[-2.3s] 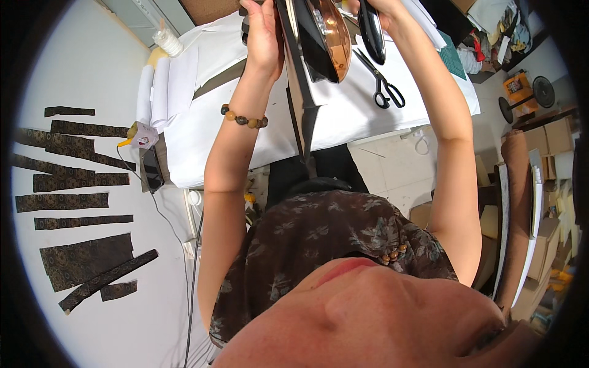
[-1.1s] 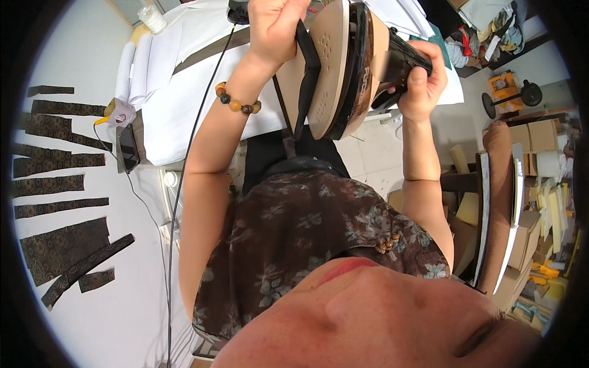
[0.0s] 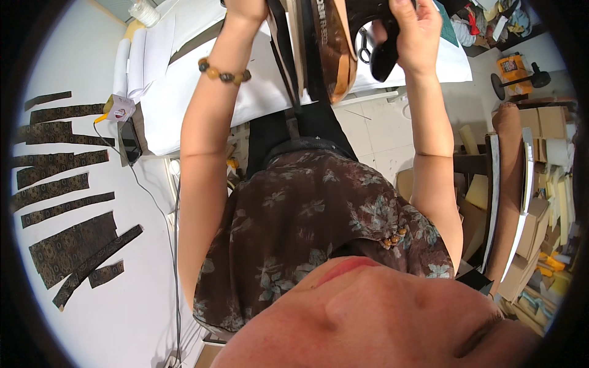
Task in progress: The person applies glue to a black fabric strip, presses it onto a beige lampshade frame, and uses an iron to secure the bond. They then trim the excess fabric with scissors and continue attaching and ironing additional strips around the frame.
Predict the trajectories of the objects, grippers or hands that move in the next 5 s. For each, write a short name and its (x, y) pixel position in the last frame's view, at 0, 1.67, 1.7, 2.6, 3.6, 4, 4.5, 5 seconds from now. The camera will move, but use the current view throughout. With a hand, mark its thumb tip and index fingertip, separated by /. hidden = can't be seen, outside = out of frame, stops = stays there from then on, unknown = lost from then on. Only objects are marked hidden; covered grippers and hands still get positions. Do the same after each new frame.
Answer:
black and amber iron: (339, 41) (336, 51) (343, 51) (346, 64) (333, 27) (308, 37) (283, 55) (325, 30)
beige panel with black fabric edging: (287, 51) (284, 76) (281, 78) (310, 82) (298, 62) (286, 75) (272, 88) (279, 67)
left hand: outside (217, 15)/outside (215, 21)/(226, 4) (255, 16)/outside (300, 82)/(294, 54) (293, 75)/(288, 60) (285, 71)/(279, 66) (280, 68)/(273, 59)
right hand: outside outside outside outside/(362, 9) outside outside (261, 12)/outside outside

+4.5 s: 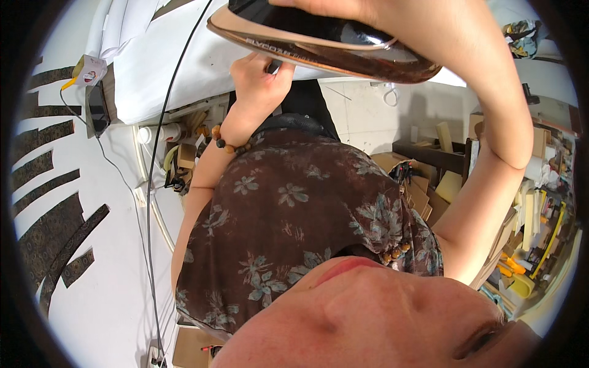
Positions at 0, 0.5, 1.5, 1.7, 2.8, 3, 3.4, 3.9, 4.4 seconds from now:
black and amber iron: (322, 41) (371, 23) (374, 7) (425, 5) (452, 19) (451, 13) (435, 16) (391, 5) (370, 19)
beige panel with black fabric edging: (274, 66) (287, 44) (289, 34) (289, 21) (311, 25) (304, 21) (303, 28) (308, 23) (299, 49)
left hand: (295, 50)/(288, 42) (288, 44)/(281, 33) (277, 52)/(268, 36) (270, 53)/(260, 38) (283, 62)/(277, 47) (278, 64)/(273, 49) (275, 65)/(273, 49) (277, 72)/(268, 47) outside

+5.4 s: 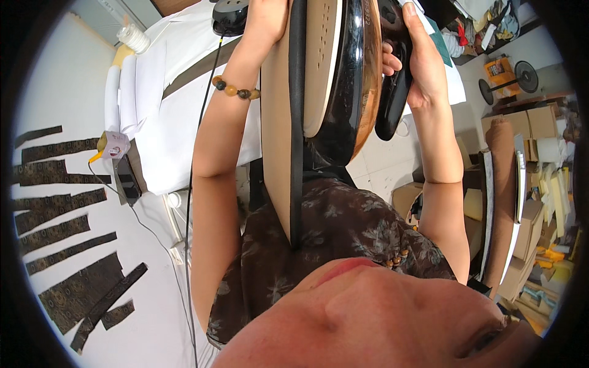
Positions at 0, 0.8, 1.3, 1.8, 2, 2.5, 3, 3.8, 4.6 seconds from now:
black and amber iron: (352, 78) (395, 74) (412, 87) (333, 15) hidden hidden hidden hidden hidden
beige panel with black fabric edging: (285, 120) (277, 103) (284, 116) (283, 116) (283, 116) (282, 114) (279, 97) (294, 132) (294, 87)
left hand: outside outside (281, 34)/(277, 43) (259, 115)/(254, 111) (235, 146)/(236, 152) (249, 157)/(257, 166) (249, 158)/(245, 149) (263, 141)/(261, 141) (267, 114)/(265, 111)
right hand: (407, 8)/(380, 25) (451, 41)/(427, 54) (448, 58)/(438, 61) outside outside outside (260, 29)/(260, 27) (301, 87)/(320, 89) (298, 46)/(316, 36)

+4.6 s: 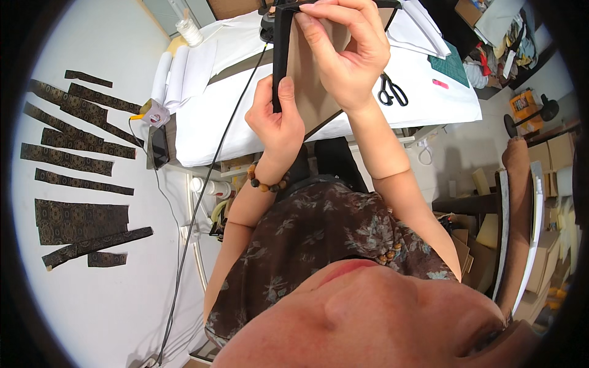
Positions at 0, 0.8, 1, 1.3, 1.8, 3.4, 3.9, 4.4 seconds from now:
beige panel with black fabric edging: (313, 69) (310, 62) (292, 60) (284, 64) (284, 66) (288, 102) (287, 112) (286, 109)
left hand: (287, 77)/(287, 80) (279, 77)/(284, 77) (277, 75)/(281, 75) (276, 74)/(277, 73) (290, 83)/(279, 79) (246, 41)/(278, 30) unknown
right hand: (305, 20)/(311, 9) (286, 38)/(294, 32) (275, 33)/(281, 25) (259, 39)/(266, 30) (266, 53)/(272, 48) (284, 107)/(291, 100) (287, 119)/(293, 111) (287, 132)/(294, 125)

